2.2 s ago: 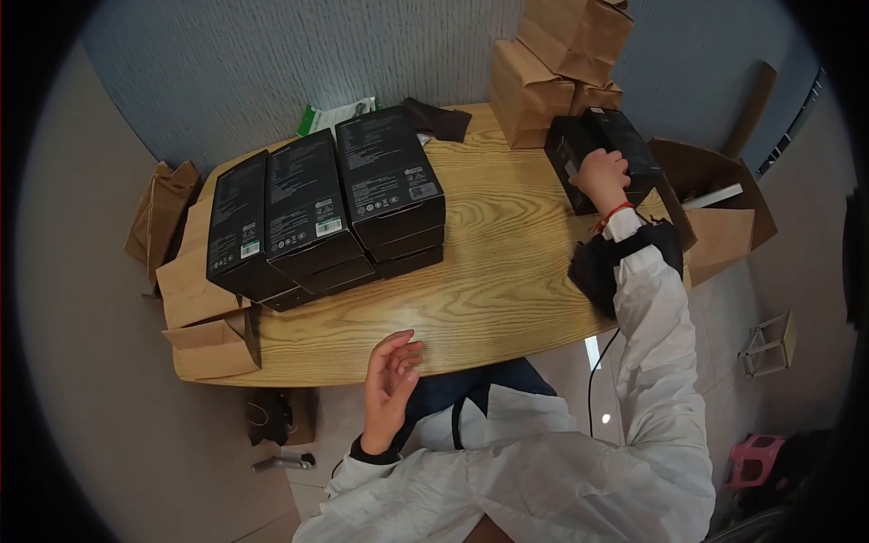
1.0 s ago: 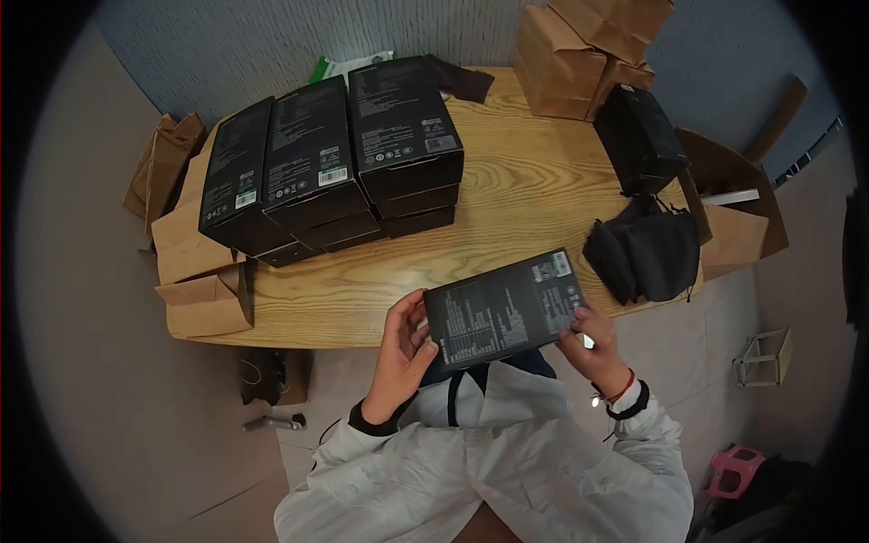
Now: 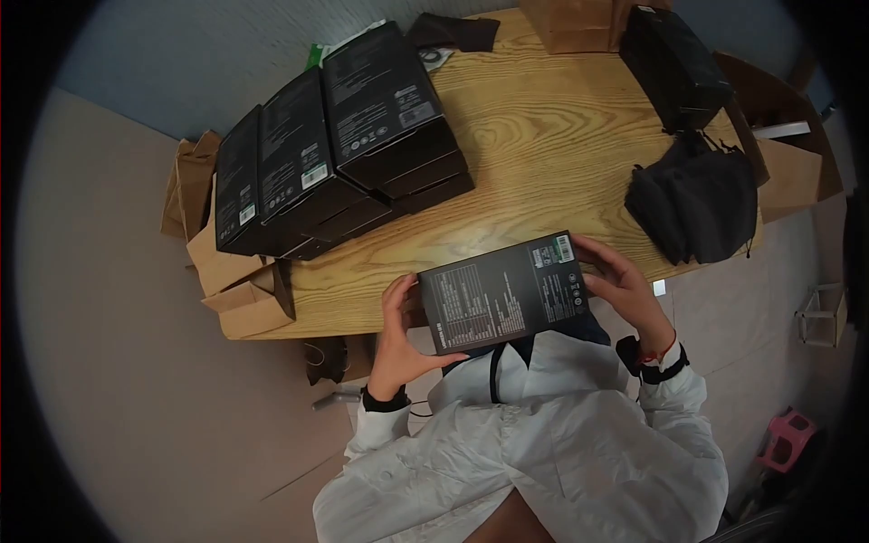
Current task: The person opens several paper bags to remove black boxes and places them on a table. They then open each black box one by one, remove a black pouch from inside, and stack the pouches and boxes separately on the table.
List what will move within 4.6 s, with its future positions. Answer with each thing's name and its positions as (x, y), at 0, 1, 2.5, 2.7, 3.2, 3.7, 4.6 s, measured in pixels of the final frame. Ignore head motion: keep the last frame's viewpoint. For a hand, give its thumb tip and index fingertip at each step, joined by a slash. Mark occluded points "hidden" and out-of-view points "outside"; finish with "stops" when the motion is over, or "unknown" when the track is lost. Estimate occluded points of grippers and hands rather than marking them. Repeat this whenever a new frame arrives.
black box sleeve with printed text: (502, 292) (488, 302) (489, 285) (490, 289) (440, 295) (389, 288) (405, 277)
black inner box with smiley logo: hidden hidden hidden hidden (569, 264) (534, 251) (530, 242)
left hand: (465, 354)/(408, 275) (467, 356)/(419, 291) (414, 308)/(404, 298) (415, 306)/(406, 303) (368, 301)/(367, 309) (321, 294)/(323, 301) (351, 285)/(328, 262)
right hand: (583, 281)/(571, 237) (564, 290)/(550, 253) (580, 302)/(580, 209) (575, 299)/(573, 219) (623, 240)/(618, 196) (602, 234)/(598, 205) (546, 294)/(535, 192)

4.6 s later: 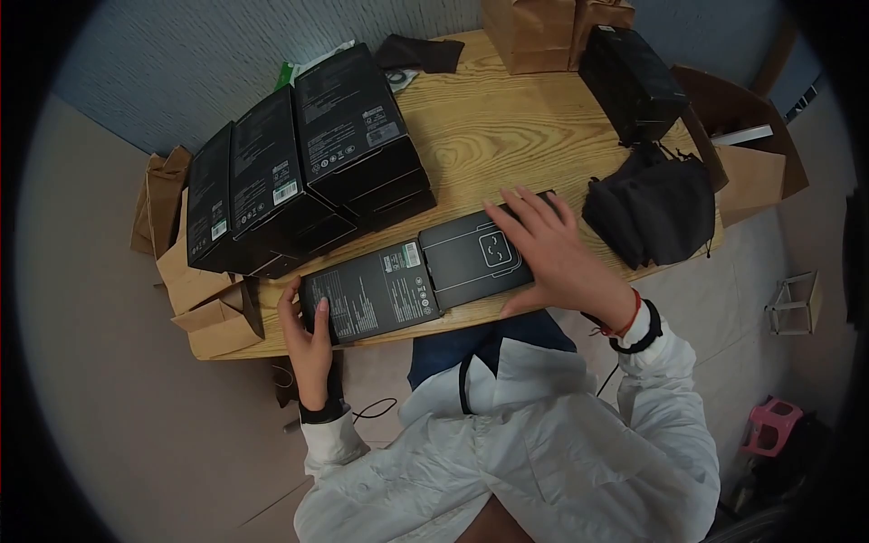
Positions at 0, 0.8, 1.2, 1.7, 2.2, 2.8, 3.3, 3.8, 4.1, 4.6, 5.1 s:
black box sleeve with printed text: (372, 292) (364, 294) (373, 292) (385, 302) (316, 304) stops
black inner box with smiley logo: (492, 252) (501, 260) (509, 265) (514, 269) (515, 268) (513, 264) (502, 265) (497, 273) (502, 280) (495, 270) (491, 274)
left hand: (320, 301)/(297, 279) (309, 300)/(290, 276) (316, 301)/(301, 277) (322, 307)/(314, 284) (477, 366)/(450, 286) (479, 330)/(442, 250) (479, 320)/(423, 235) (462, 345)/(431, 301) (455, 348)/(432, 313) (454, 354)/(399, 269) (464, 336)/(407, 251)
right hand: (509, 302)/(495, 205) (529, 347)/(497, 322) (560, 281)/(580, 226) (550, 272)/(574, 230) (550, 259)/(572, 227) (566, 251)/(576, 234) (584, 282)/(583, 229) (543, 278)/(540, 276) (530, 288)/(510, 277) (509, 268)/(484, 250) (515, 257)/(511, 244)

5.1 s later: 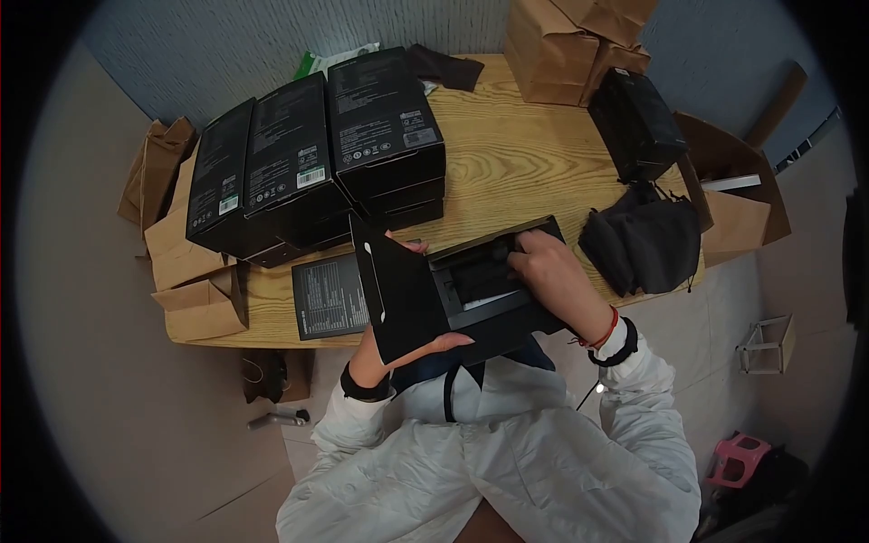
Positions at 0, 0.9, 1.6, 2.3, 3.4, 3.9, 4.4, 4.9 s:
black box sleeve with printed text: (330, 296) (330, 296) (330, 296) (330, 296) (330, 296) (330, 296) (370, 295) (447, 317)
black inner box with smiley logo: (500, 285) (498, 276) (500, 278) (515, 264) (510, 286) (507, 272) (485, 281) hidden
black drawstring pouch: (485, 276) (725, 192) (666, 238) stops
left hand: (466, 343)/(421, 255) (454, 340)/(422, 280) (454, 339)/(424, 295) (480, 337)/(462, 248) (482, 339)/(469, 271) (318, 307)/(278, 275) (316, 301)/(311, 282) (398, 301)/(383, 273)
right hand: (518, 273)/(515, 261) (770, 175)/(763, 156) (691, 233)/(716, 207) (552, 270)/(565, 210) (555, 257)/(558, 231) (559, 257)/(562, 228) (528, 255)/(528, 229) (498, 320)/(501, 272)

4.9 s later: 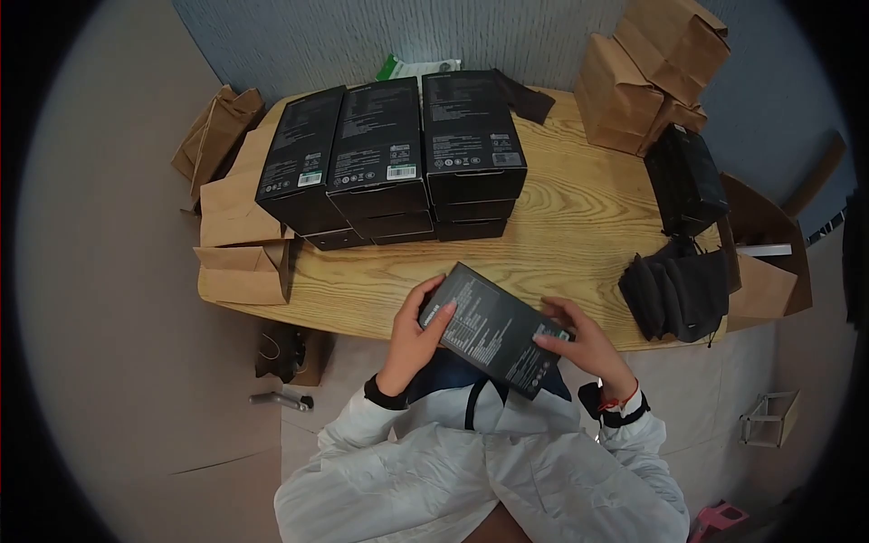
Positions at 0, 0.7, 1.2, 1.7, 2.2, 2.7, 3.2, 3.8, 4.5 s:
black box sleeve with printed text: (494, 329) (571, 283) (534, 183) stops
black box sleeve with printed text: (688, 176) (688, 176) (688, 176) (692, 172) (685, 181) (510, 305) (509, 312) (456, 307) (397, 296)
left hand: (451, 305)/(441, 277) (546, 358)/(529, 300) (517, 347)/(516, 304) (514, 345)/(518, 311) (494, 335)/(494, 312) (450, 309)/(436, 297) (444, 309)/(438, 315) (393, 292)/(392, 299) (327, 277)/(330, 287)
right hand: (539, 339)/(548, 297) (558, 356)/(605, 284) (543, 239)/(559, 176) (678, 188)/(726, 168) (703, 265)/(733, 176) (570, 324)/(575, 278) (580, 302)/(573, 283) (585, 302)/(584, 282) (592, 294)/(609, 252)

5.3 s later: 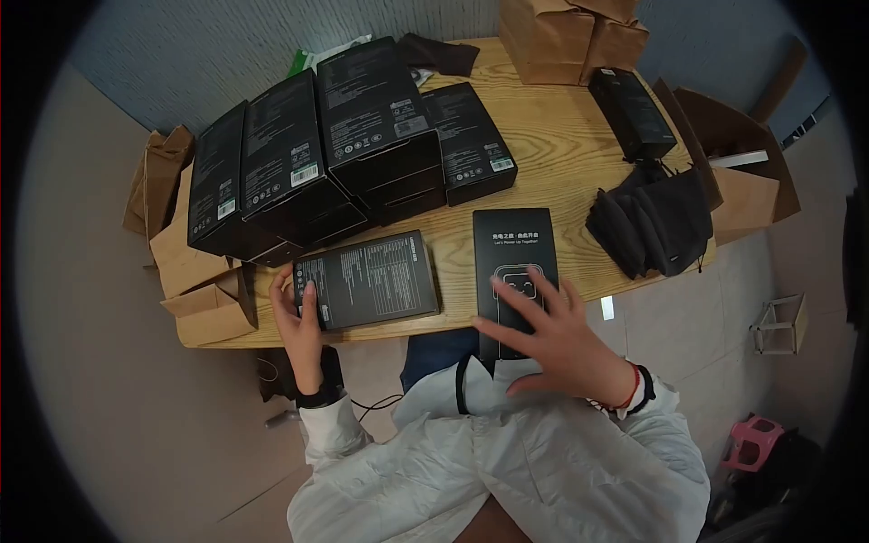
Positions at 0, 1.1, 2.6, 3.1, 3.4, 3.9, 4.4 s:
black box sleeve with printed text: (367, 282) (390, 297) (340, 289) stops
black inner box with smiley logo: (517, 282) (518, 280) (486, 271) (491, 278) (490, 284) (490, 277) (495, 276)
black drawstring pouch: hidden hidden (478, 280) (478, 280) (470, 281) (546, 216) (562, 209)
left hand: (309, 286)/(291, 266) (325, 291)/(319, 271) (473, 320)/(392, 225) (464, 327)/(413, 243) (467, 328)/(406, 237) (469, 331)/(398, 227) (467, 330)/(406, 235)
right hand: (522, 382)/(487, 318) (552, 308)/(566, 222) (540, 263)/(536, 257) (512, 286)/(495, 248) (498, 291)/(491, 274) (566, 191)/(540, 188) (579, 220)/(577, 177)

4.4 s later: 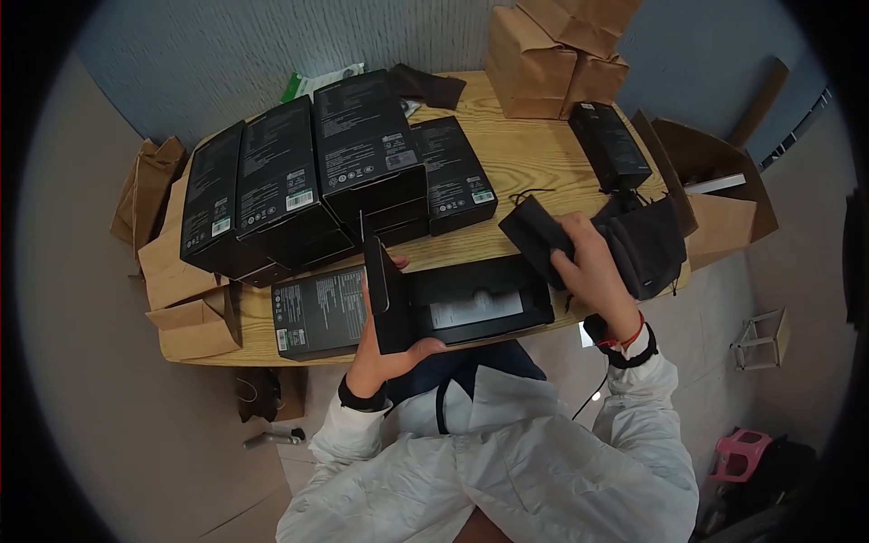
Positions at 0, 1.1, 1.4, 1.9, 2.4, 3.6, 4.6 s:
black box sleeve with printed text: (326, 312) (326, 312) (326, 312) (326, 312) (326, 312) (326, 312) (359, 333)
black inner box with smiley logo: (475, 301) (478, 300) (478, 298) (479, 299) (496, 297) (495, 301) (468, 313)
black drawstring pouch: (539, 239) (677, 213) (661, 231) (647, 243) stops
left hand: (449, 352)/(392, 262) (447, 344)/(382, 248) (447, 348)/(387, 250) (451, 350)/(390, 251) (460, 345)/(417, 255) (475, 353)/(472, 296) (303, 329)/(303, 325)
right hand: (555, 249)/(554, 209) (726, 198)/(713, 193) (703, 205)/(693, 204) (575, 310)/(599, 226) (533, 307)/(542, 248) (539, 300)/(549, 251) (505, 335)/(494, 271)

